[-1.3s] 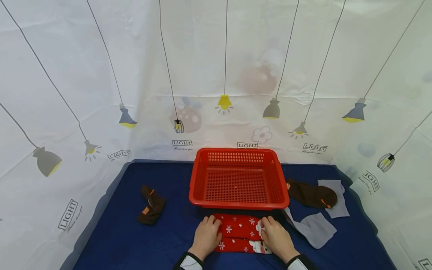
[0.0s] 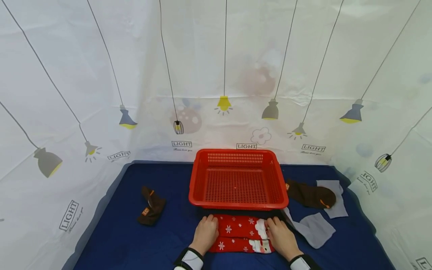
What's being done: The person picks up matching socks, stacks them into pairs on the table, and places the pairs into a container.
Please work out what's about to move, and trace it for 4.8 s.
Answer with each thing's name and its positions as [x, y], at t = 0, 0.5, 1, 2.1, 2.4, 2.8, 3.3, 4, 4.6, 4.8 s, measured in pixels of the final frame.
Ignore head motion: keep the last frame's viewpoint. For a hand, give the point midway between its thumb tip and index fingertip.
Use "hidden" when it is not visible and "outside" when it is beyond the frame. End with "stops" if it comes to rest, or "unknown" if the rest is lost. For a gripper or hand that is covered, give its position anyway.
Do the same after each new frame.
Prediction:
red Santa sock with snowflakes: [239, 227] [238, 226] [234, 235] [233, 236] [233, 236] [233, 236] [232, 235] [227, 236] stops
left hand: [216, 222] [212, 225] [205, 232] [204, 233] [203, 232] [202, 232] [200, 230] stops
right hand: [266, 224] [266, 223] [260, 232] [261, 232] [262, 232] [262, 233] [262, 231] [257, 234] stops

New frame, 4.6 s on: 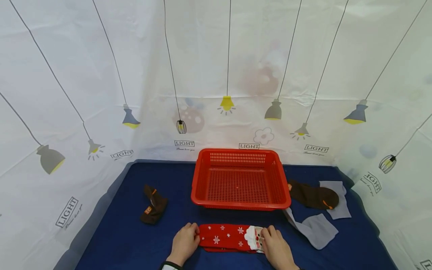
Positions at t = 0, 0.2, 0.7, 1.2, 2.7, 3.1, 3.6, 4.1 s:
red Santa sock with snowflakes: [229, 236] [230, 236] [234, 234] [238, 238] [237, 239] [237, 239] [237, 239] [238, 233]
left hand: [199, 231] [200, 230] [202, 228] [206, 232] [209, 235] [210, 236] [210, 236] [210, 231]
right hand: [260, 235] [260, 235] [266, 231] [269, 238] [265, 237] [264, 237] [264, 237] [268, 230]

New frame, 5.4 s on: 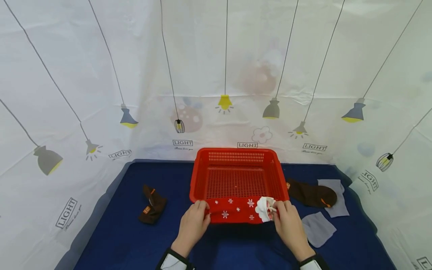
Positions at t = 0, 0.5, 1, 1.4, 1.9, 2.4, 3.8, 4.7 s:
red Santa sock with snowflakes: [238, 210] [236, 199] [237, 190] [237, 184] [236, 178] [234, 176] [236, 180] [236, 180]
left hand: [209, 208] [209, 198] [210, 189] [211, 184] [213, 176] [214, 172] [218, 171] [217, 174]
right hand: [272, 207] [269, 195] [266, 186] [266, 180] [261, 173] [257, 170] [254, 169] [256, 172]

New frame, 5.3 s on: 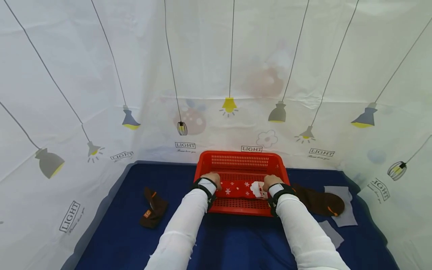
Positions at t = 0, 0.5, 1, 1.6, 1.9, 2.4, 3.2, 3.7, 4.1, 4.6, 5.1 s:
left hand: [219, 186] [218, 187] [220, 185] [221, 192] [221, 204] [218, 225] [216, 241] [197, 230] [180, 212] [169, 201] [166, 204]
right hand: [263, 186] [261, 184] [252, 178] [251, 195] [249, 209] [253, 223] [255, 243] stops

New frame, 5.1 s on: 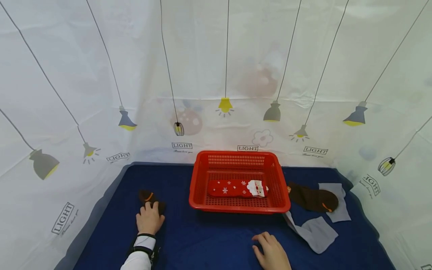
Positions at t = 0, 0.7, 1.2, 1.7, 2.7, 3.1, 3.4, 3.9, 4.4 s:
brown sock with orange trim: [151, 202] [150, 202] [159, 211] [171, 216] [206, 221] [223, 223] [236, 225] [242, 227] [239, 234]
left hand: [163, 204] [160, 205] [170, 214] [180, 219] [211, 225] [225, 224] [236, 225] [243, 226] [236, 223]

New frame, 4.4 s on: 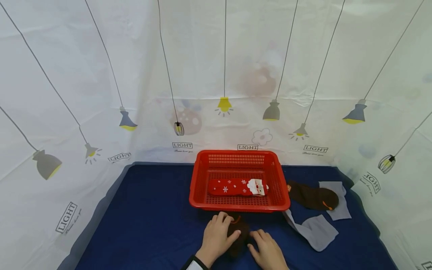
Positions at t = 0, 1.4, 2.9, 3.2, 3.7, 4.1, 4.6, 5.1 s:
brown sock with orange trim: [238, 232] [234, 235] [240, 231] [234, 231] [225, 231] [222, 233] stops
left hand: [236, 222] [227, 222] [224, 226] [217, 227] [206, 226] [200, 227] [199, 225] [200, 229]
right hand: [247, 237] [237, 235] [254, 230] [247, 229] [237, 223] [239, 228] [238, 228] [235, 226]

